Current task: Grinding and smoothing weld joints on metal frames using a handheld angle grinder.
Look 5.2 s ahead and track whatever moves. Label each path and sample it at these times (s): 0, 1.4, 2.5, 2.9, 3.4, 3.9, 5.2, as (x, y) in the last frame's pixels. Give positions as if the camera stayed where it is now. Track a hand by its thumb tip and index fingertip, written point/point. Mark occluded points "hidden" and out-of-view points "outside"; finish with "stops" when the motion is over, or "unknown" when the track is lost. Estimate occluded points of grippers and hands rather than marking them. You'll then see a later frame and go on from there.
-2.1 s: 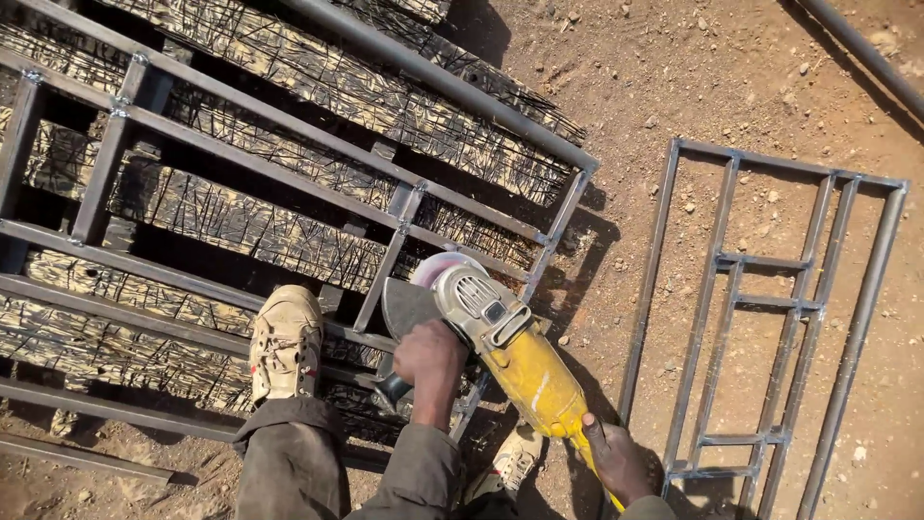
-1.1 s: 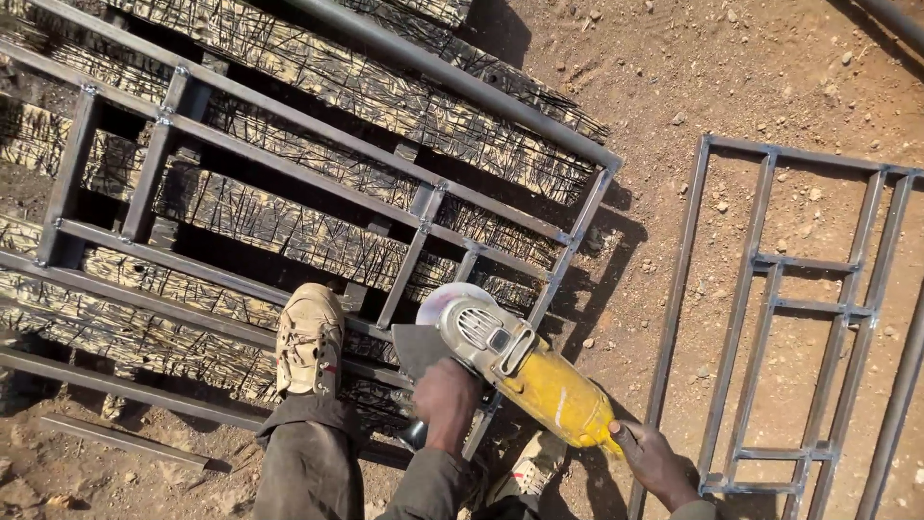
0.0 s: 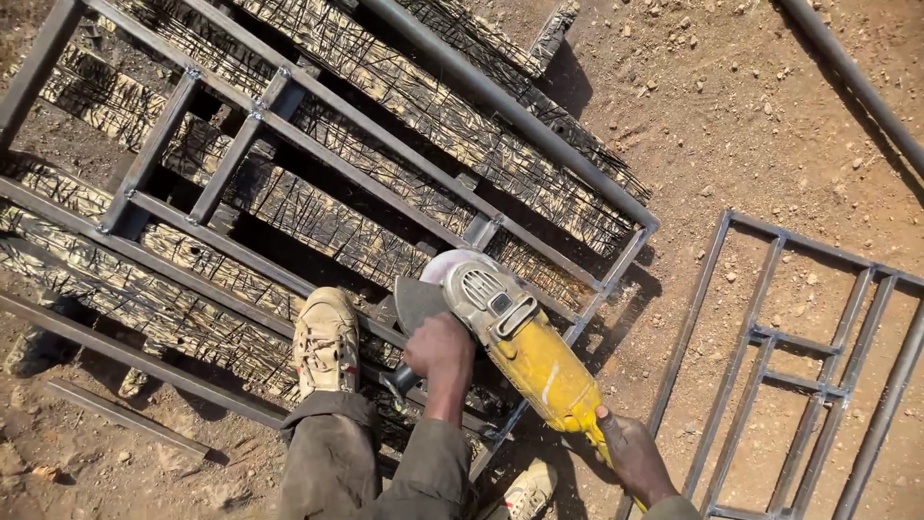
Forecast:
yellow angle grinder: (520, 332) (534, 328) (547, 314) (551, 313) (541, 315) (525, 302) (509, 348)
left hand: (449, 334)/(439, 358) (469, 332)/(459, 359) (475, 306)/(468, 330) (487, 305)/(478, 327) (466, 309)/(458, 333) (458, 289)/(450, 310) (439, 343)/(430, 363)
right hand: (603, 411)/(602, 455) (623, 410)/(616, 432) (624, 385)/(606, 426) (633, 388)/(618, 427) (611, 391)/(590, 420) (581, 387)/(567, 406) (579, 427)/(560, 454)

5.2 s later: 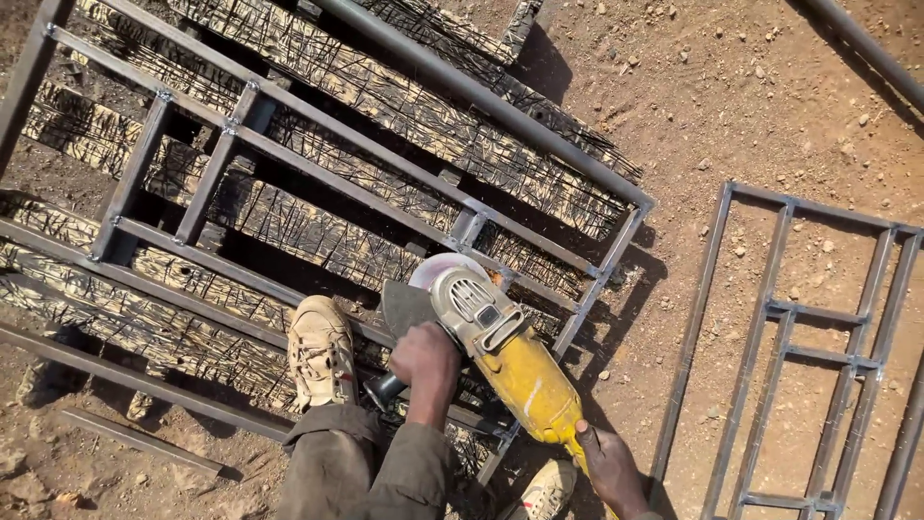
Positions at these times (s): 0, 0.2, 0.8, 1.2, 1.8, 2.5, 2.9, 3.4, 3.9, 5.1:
yellow angle grinder: (504, 345) (503, 341) (507, 328) (501, 317) (559, 388) (503, 469) (475, 404) (480, 414) (488, 416) (457, 405)
left hand: (432, 346)/(424, 367) (436, 340)/(425, 361) (432, 325)/(423, 342) (426, 318)/(420, 336) (490, 382)/(480, 394) (454, 477)/(438, 491) (424, 433)/(423, 457) (415, 425)/(422, 457) (428, 446)/(426, 458) (389, 418)/(388, 448)
right hand: (581, 422)/(567, 452) (578, 418)/(565, 447) (575, 411)/(563, 423) (575, 398)/(583, 393) (619, 472)/(609, 501) outside (577, 467)/(581, 470) (572, 485)/(577, 490) (585, 486)/(591, 475) (541, 478)/(538, 472)

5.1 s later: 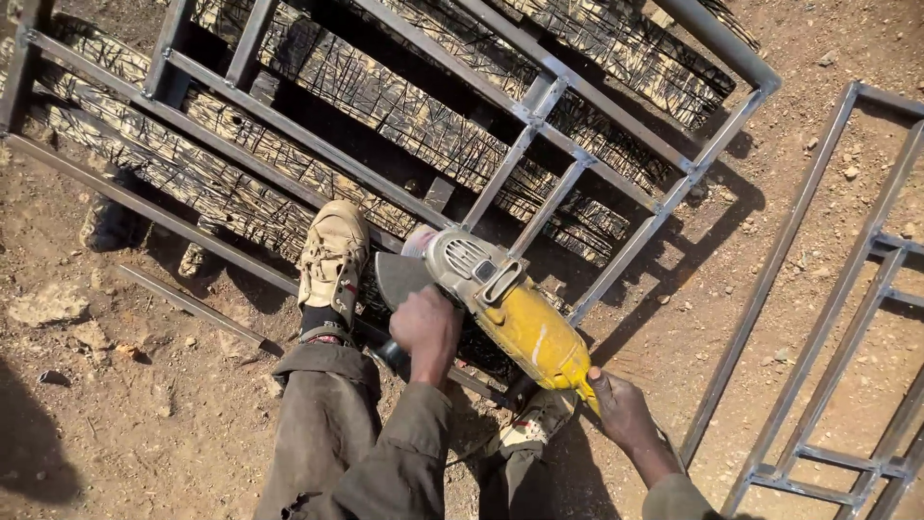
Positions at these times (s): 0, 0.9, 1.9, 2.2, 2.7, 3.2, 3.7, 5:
yellow angle grinder: (508, 293) (537, 316) (529, 266) (556, 233) (566, 248) (568, 251) stops
left hand: (435, 299)/(432, 327) (474, 332)/(461, 342) (468, 286)/(462, 282) (484, 261)/(463, 225) (412, 347)/(390, 323) (496, 330)/(464, 304) (481, 334)/(456, 315) (295, 295)/(292, 287)
right hand: (595, 372)/(587, 373) (625, 386)/(612, 388) (620, 337)/(617, 348) (615, 326)/(622, 320) (627, 276)/(665, 248) (598, 315)/(640, 260) (593, 315)/(643, 270) (379, 290)/(372, 294)

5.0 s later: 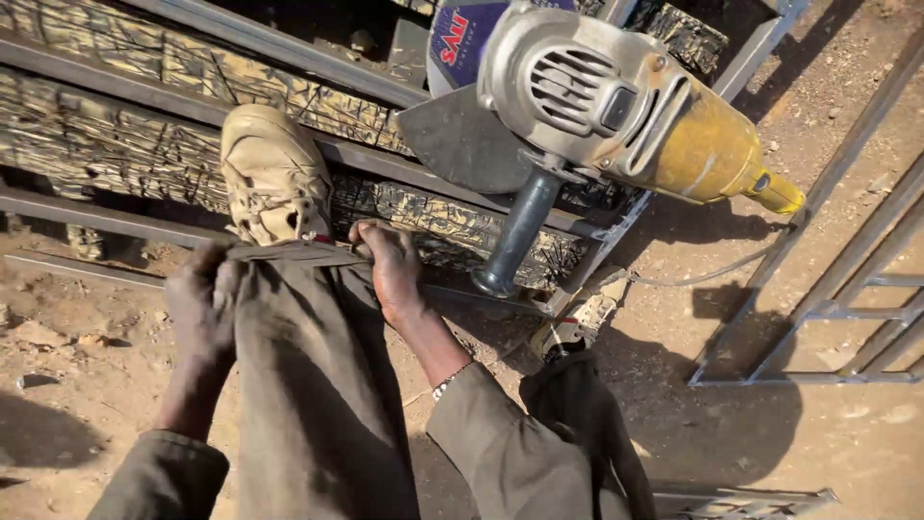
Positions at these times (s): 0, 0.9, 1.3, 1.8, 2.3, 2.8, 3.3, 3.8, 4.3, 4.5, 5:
yellow angle grinder: (657, 133) (657, 133) (657, 133) (657, 133) (657, 133) (657, 133) (657, 133) (657, 133) (657, 133) (657, 133) (657, 87)
left hand: (249, 258)/(241, 245) (270, 303)/(261, 262) (299, 205)/(314, 182) (556, 361)/(549, 354) (585, 352)/(582, 340) (549, 343)/(541, 336) (560, 348)/(552, 340) (554, 311)/(553, 323) (528, 352)/(534, 352) (513, 354)/(512, 354) (546, 207)/(516, 191)
right hand: (366, 228)/(356, 234) (364, 275)/(357, 231) (487, 329)/(497, 343) (595, 356)/(594, 347) (608, 346)/(597, 340) (609, 333)/(591, 334) (607, 341)/(609, 339) (608, 317)/(605, 314) (587, 351)/(592, 342) (596, 340)/(596, 340) (820, 126)/(765, 162)

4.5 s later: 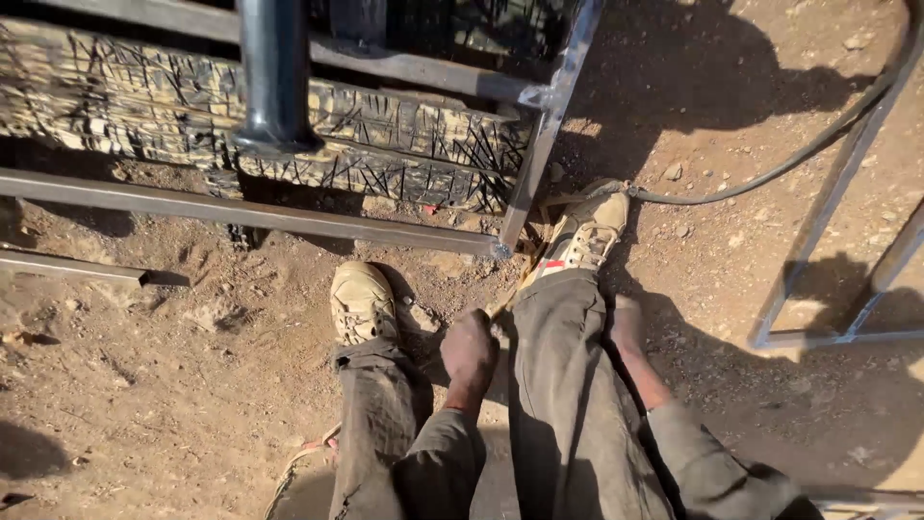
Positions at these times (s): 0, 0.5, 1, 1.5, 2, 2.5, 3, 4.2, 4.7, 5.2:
yellow angle grinder: (274, 65) outside (547, 157) (570, 81) outside (606, 48) (569, 128) (634, 139) (598, 147) (609, 130)
left hand: (486, 331)/(488, 333) (385, 65)/(345, 55) (485, 245)/(482, 289) (429, 248)/(442, 252) (461, 207)/(464, 208) (438, 167)/(438, 232) (454, 271)/(456, 267) (506, 281)/(502, 282) (503, 277)/(493, 285) (494, 295)/(490, 292)
right hand: (601, 304)/(606, 306) outside (839, 164)/(786, 169) (847, 156)/(823, 146) outside (909, 135)/(878, 151) (866, 183)/(847, 165) (915, 200)/(911, 169) (882, 189)/(878, 167) outside

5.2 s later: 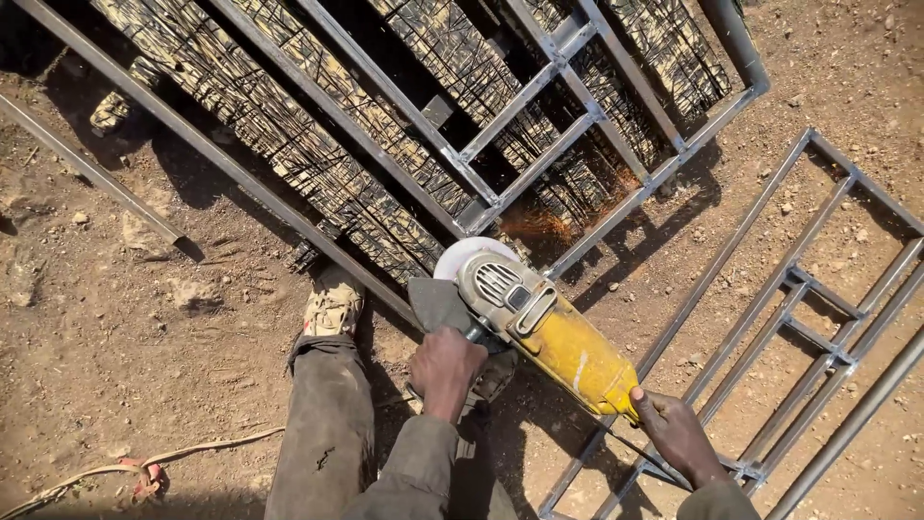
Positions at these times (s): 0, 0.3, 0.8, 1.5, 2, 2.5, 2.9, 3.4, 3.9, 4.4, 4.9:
yellow angle grinder: (541, 321) (538, 325) (528, 327) (539, 339) (545, 326) (511, 308) (457, 312) (394, 252) (428, 405) (440, 372) (449, 336)
left hand: (459, 367)/(462, 362) (453, 360)/(454, 359) (446, 365)/(450, 367) (461, 374)/(463, 375) (469, 360)/(466, 363) (450, 304)/(428, 314) (412, 268)/(377, 277) (377, 188)/(375, 184) (447, 359)/(449, 328) (474, 326)/(478, 297) (483, 306)/(487, 272)
right hand: (636, 393)/(636, 400) (619, 406)/(626, 408) (617, 406)/(613, 406) (629, 410)/(626, 411) (634, 391)/(626, 392) (555, 400)/(548, 431) (453, 424)/(426, 442) (310, 353)/(293, 357) (324, 464)/(282, 463) (309, 401)/(352, 420) (291, 359)/(347, 386)

